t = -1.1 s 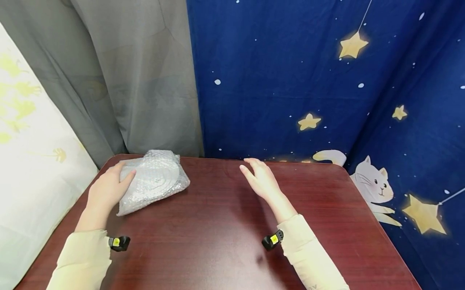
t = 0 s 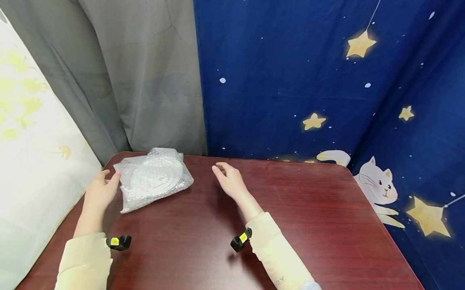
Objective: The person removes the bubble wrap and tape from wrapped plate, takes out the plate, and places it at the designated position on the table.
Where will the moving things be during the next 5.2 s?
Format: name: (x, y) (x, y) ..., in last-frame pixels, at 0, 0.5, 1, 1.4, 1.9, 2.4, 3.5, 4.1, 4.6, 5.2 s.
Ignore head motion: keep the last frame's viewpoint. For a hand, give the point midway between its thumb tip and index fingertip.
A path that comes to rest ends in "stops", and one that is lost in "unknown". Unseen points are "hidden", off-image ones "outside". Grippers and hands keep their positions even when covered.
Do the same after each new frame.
white plate with blue rim and cartoon drawing: (162, 172) (162, 172) (162, 172) (162, 172) (162, 172) (161, 173) (160, 177) (161, 178) (163, 178) (173, 176)
clear bubble wrap sheet: (157, 176) (157, 176) (157, 176) (157, 176) (156, 176) (156, 176) (156, 179) (158, 181) (161, 181) (170, 178)
left hand: (106, 171) (108, 174) (110, 176) (113, 177) (115, 178) (118, 179) (124, 185) (128, 187) (130, 186) (140, 184)
right hand: (210, 165) (203, 166) (194, 169) (190, 168) (185, 170) (181, 174) (180, 176) (181, 179) (184, 179) (195, 177)

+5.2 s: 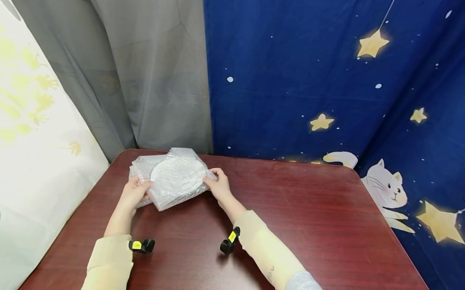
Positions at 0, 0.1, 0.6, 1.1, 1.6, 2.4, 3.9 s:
white plate with blue rim and cartoon drawing: (179, 174) (180, 174) (191, 172) (204, 174) (220, 177) (241, 186) (252, 192)
clear bubble wrap sheet: (176, 176) (178, 176) (188, 174) (202, 177) (218, 180) (239, 188) (249, 194)
left hand: (146, 182) (148, 181) (158, 180) (172, 179) (189, 181) (212, 187) (223, 191)
right hand: (200, 176) (203, 176) (213, 175) (227, 178) (242, 183) (264, 193) (272, 201)

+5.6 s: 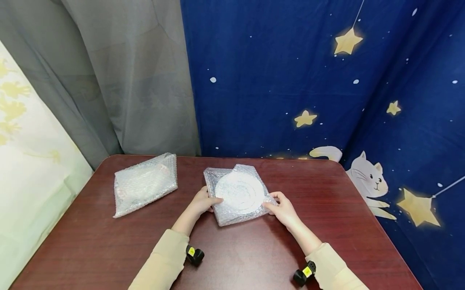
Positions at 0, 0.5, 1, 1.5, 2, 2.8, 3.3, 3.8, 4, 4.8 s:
right hand: (262, 201) (262, 196) (250, 186) (236, 180) (225, 184) (221, 188) (221, 187) (223, 186) (223, 186) (225, 183)

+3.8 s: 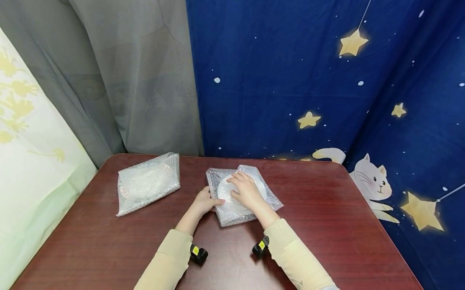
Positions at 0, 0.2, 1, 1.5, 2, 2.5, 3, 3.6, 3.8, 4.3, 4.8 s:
right hand: (225, 186) (226, 186) (227, 183) (231, 178) (233, 177) (237, 173) (241, 173) (253, 174) (259, 176) (270, 181) (278, 187)

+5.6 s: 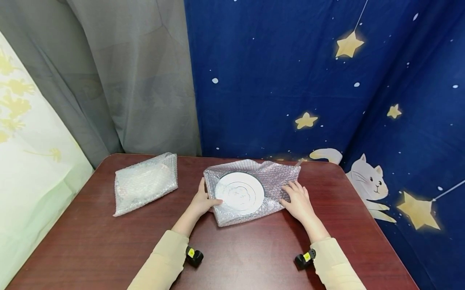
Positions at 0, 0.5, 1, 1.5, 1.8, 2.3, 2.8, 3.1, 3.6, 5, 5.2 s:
clear bubble wrap sheet: (244, 192) (244, 191) (244, 190) (244, 190) (244, 190) (243, 190) (244, 193) (243, 195) (241, 198) stops
left hand: (208, 190) (208, 187) (210, 184) (208, 180) (207, 180) (203, 180) (196, 180) (191, 179) (187, 182) (178, 200) (178, 201)

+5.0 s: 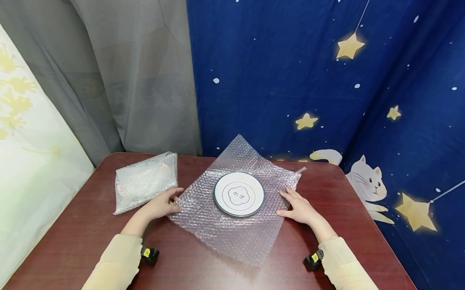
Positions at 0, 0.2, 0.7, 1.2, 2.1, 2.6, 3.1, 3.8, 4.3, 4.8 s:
left hand: (178, 199) (178, 200) (179, 204) (178, 204) (178, 203) (176, 201) (177, 200) (189, 206) (193, 212) (193, 214)
right hand: (275, 202) (275, 202) (275, 203) (275, 203) (274, 202) (272, 199) (267, 194) (260, 192) (259, 195) (257, 198)

